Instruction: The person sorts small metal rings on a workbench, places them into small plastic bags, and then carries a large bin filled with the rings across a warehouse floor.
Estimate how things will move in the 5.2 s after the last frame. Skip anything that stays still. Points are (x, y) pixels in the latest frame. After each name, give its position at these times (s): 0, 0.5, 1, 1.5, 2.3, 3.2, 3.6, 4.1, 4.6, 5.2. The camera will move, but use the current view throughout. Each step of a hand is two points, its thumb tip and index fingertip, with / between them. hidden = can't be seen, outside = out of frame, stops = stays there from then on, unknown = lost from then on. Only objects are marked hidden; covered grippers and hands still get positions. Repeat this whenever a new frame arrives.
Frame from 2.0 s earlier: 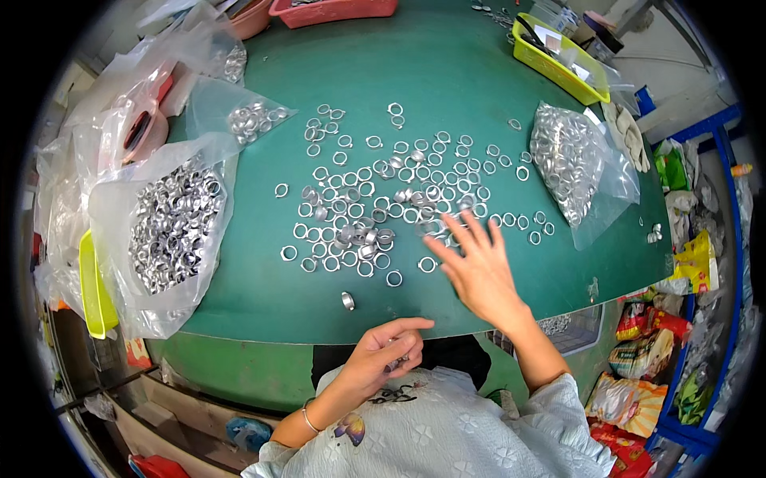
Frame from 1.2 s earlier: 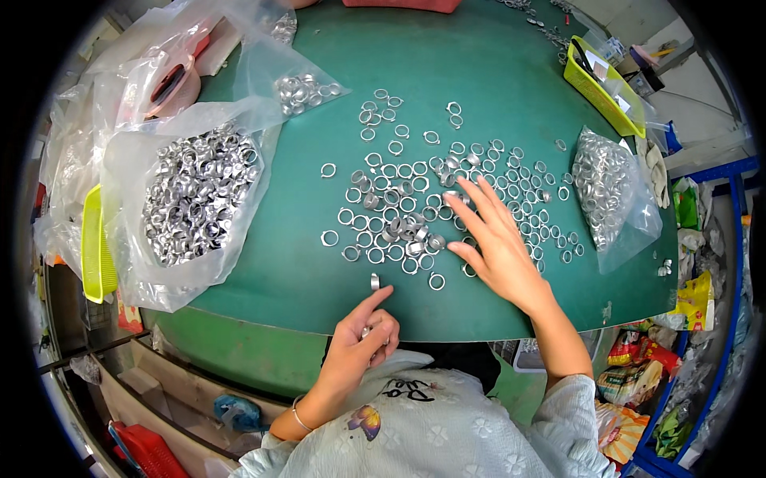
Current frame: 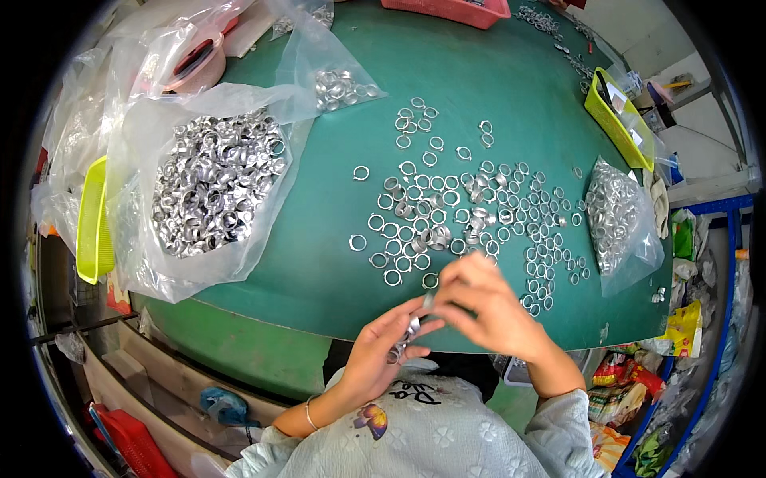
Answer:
handful of metal rings: (401, 343) (401, 343) (394, 337) (398, 311) (404, 326) (420, 342) (424, 338) (426, 342) (437, 360) (425, 366)
left hand: (411, 310)/(426, 303) (409, 322)/(424, 310) (393, 315)/(417, 303) (390, 294)/(409, 274) (397, 294)/(417, 300) (422, 325)/(435, 314) (428, 327)/(435, 312) (423, 319)/(439, 322) (441, 335)/(448, 351) (433, 345)/(438, 349)
right hand: (444, 312)/(443, 303) (467, 293)/(464, 266) (457, 266)/(459, 241) (428, 291)/(431, 279) (498, 294)/(488, 278) (467, 307)/(474, 258) (509, 276)/(535, 232) (508, 311)/(528, 266) (484, 322)/(508, 273) (513, 303)/(534, 270)

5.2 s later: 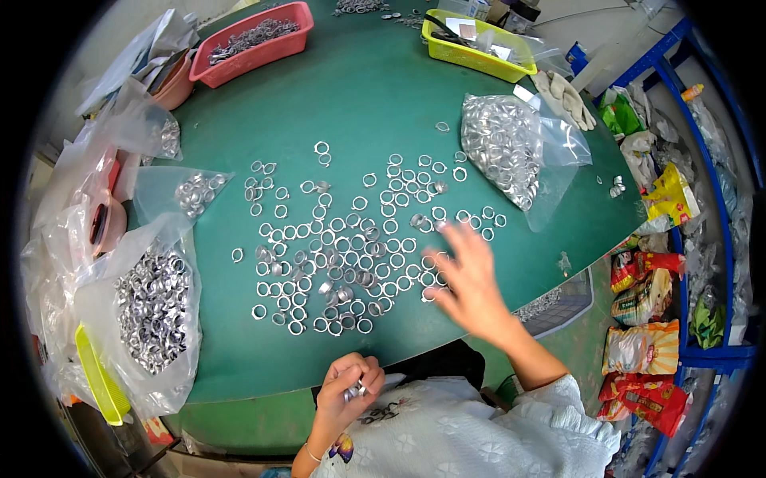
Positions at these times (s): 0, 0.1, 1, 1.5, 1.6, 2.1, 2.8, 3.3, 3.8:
handful of metal rings: (356, 390) (360, 384) (362, 372) (284, 372) (283, 368) (305, 367) (294, 362) (308, 367) (322, 371)
left hand: (354, 369)/(362, 371) (361, 363)/(368, 364) (373, 358)/(380, 360) (296, 354)/(302, 350) (293, 349)/(298, 344) (308, 345)/(311, 336) (303, 340)/(299, 330) (341, 356)/(327, 342) (313, 347)/(339, 336)
right hand: (431, 293)/(429, 254) (470, 247)/(485, 212) (415, 181)/(418, 148) (343, 189)/(336, 155) (312, 178)/(304, 143) (294, 244)/(280, 221) (335, 158)/(337, 153) (375, 320)/(344, 299) (418, 288)/(404, 274)

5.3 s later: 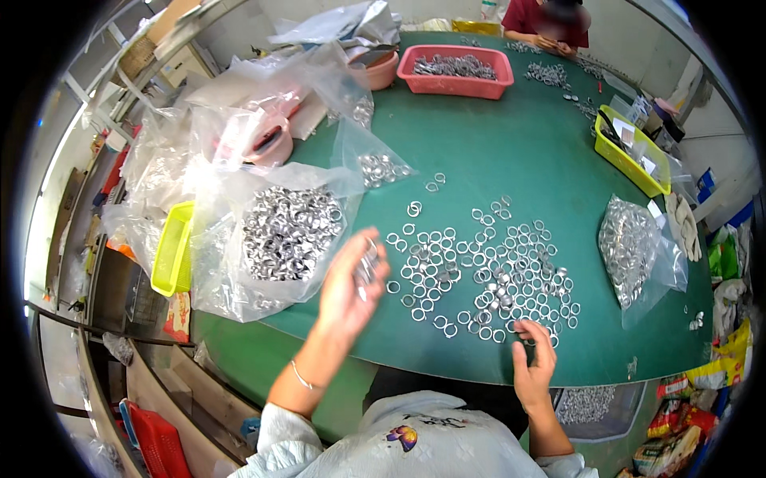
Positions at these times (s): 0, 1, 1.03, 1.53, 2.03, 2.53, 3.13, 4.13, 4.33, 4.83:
left hand: (362, 239)/(370, 232) (352, 151)/(350, 152) (352, 147)/(350, 149) (389, 189)/(395, 174) (463, 351)/(478, 337) (502, 352)/(508, 320) (361, 160)/(348, 142) (439, 52)/outside outside unknown
right hand: (516, 344)/(521, 324) (531, 339)/(536, 324) (531, 338)/(536, 324) (559, 337)/(581, 318) (564, 270)/(565, 264) (503, 336)/(491, 337) (547, 326)/(538, 319) (588, 416)/(613, 384) outside outside

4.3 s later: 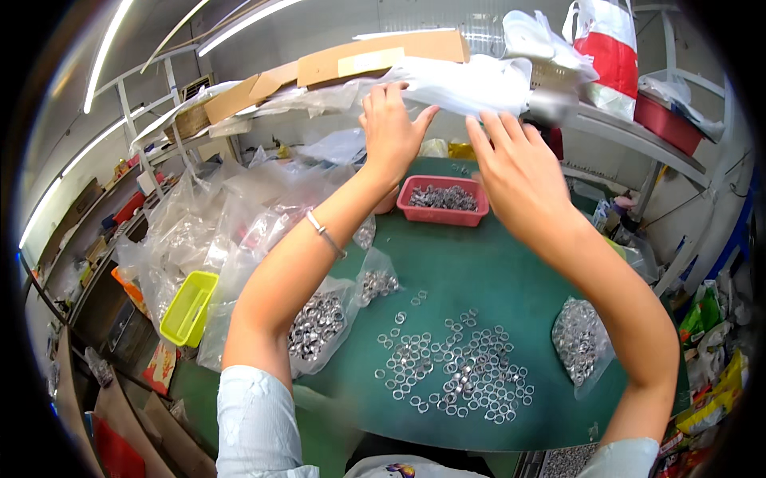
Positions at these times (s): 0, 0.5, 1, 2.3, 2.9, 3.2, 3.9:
clear plastic bag: hidden (420, 79) (410, 111) (352, 160) (462, 351) (457, 349) (448, 239)
left hand: (430, 107)/(403, 85) (367, 47)/(374, 52) (324, 69)/(337, 68) (243, 140)/(229, 130) (476, 333)/(455, 283) (449, 336)/(444, 286) (399, 225)/(407, 212)
right hand: (492, 167)/(481, 127) (480, 110)/(469, 92) (476, 119)/(464, 95) (440, 193)/(448, 189) (448, 269)/(457, 291) (442, 286)/(448, 312) (500, 247)/(508, 252)

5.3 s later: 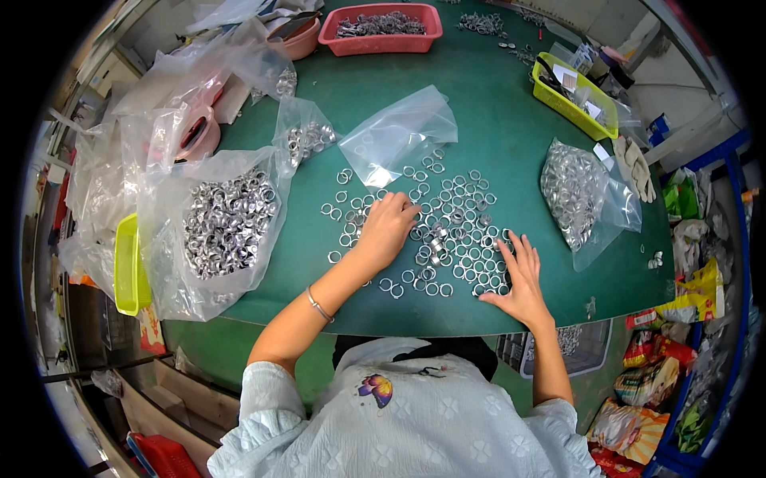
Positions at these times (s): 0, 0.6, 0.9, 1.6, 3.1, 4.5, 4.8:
handful of metal rings: hidden hidden hidden hidden (444, 344) (431, 356) (421, 355)
left hand: (413, 225)/(418, 211) (383, 216)/(386, 201) (400, 230)/(396, 222) (292, 121)/(286, 117) (438, 319)/(463, 326) (448, 342)/(456, 344) (440, 343)/(450, 340)

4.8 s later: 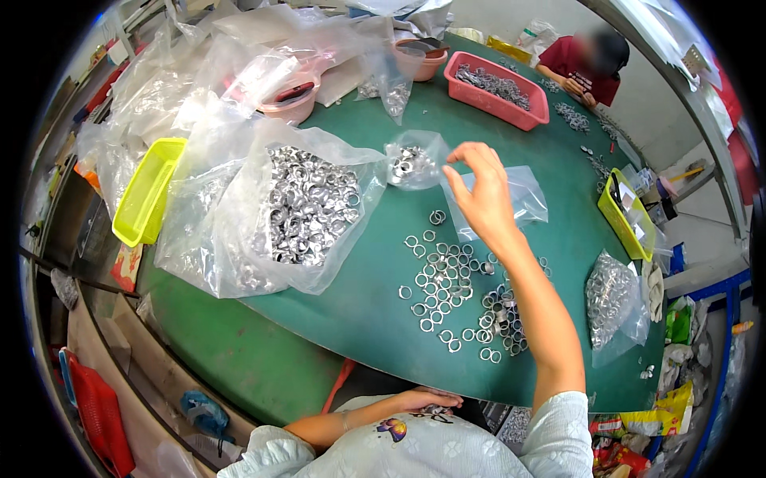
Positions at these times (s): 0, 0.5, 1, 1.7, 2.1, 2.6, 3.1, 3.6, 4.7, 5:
clear plastic bag: (512, 197) (495, 201) (510, 220) (584, 168) (567, 199) (566, 192) (567, 196) (513, 204) stops
handful of metal rings: (433, 409) (378, 401) (470, 324) (536, 220) (557, 203) (553, 198) (551, 195) (556, 210) stops
left hand: (455, 401)/(461, 401) (394, 390)/(401, 387) (508, 310)/(514, 295) (594, 109)/(555, 97) (542, 199)/(543, 187) (515, 232)/(513, 222) (407, 148)/(402, 141) (452, 286)/(465, 257) (459, 320)/(470, 313) (417, 190)/(418, 178)
right hand: (449, 174)/(455, 164) (537, 201)/(538, 198) (556, 210)/(559, 210) (656, 163)/(655, 166) (611, 192)/(616, 194) (614, 187)/(610, 187) (611, 196)/(608, 193) (564, 265)/(568, 255) (485, 325)/(485, 316) (522, 306)/(524, 298)

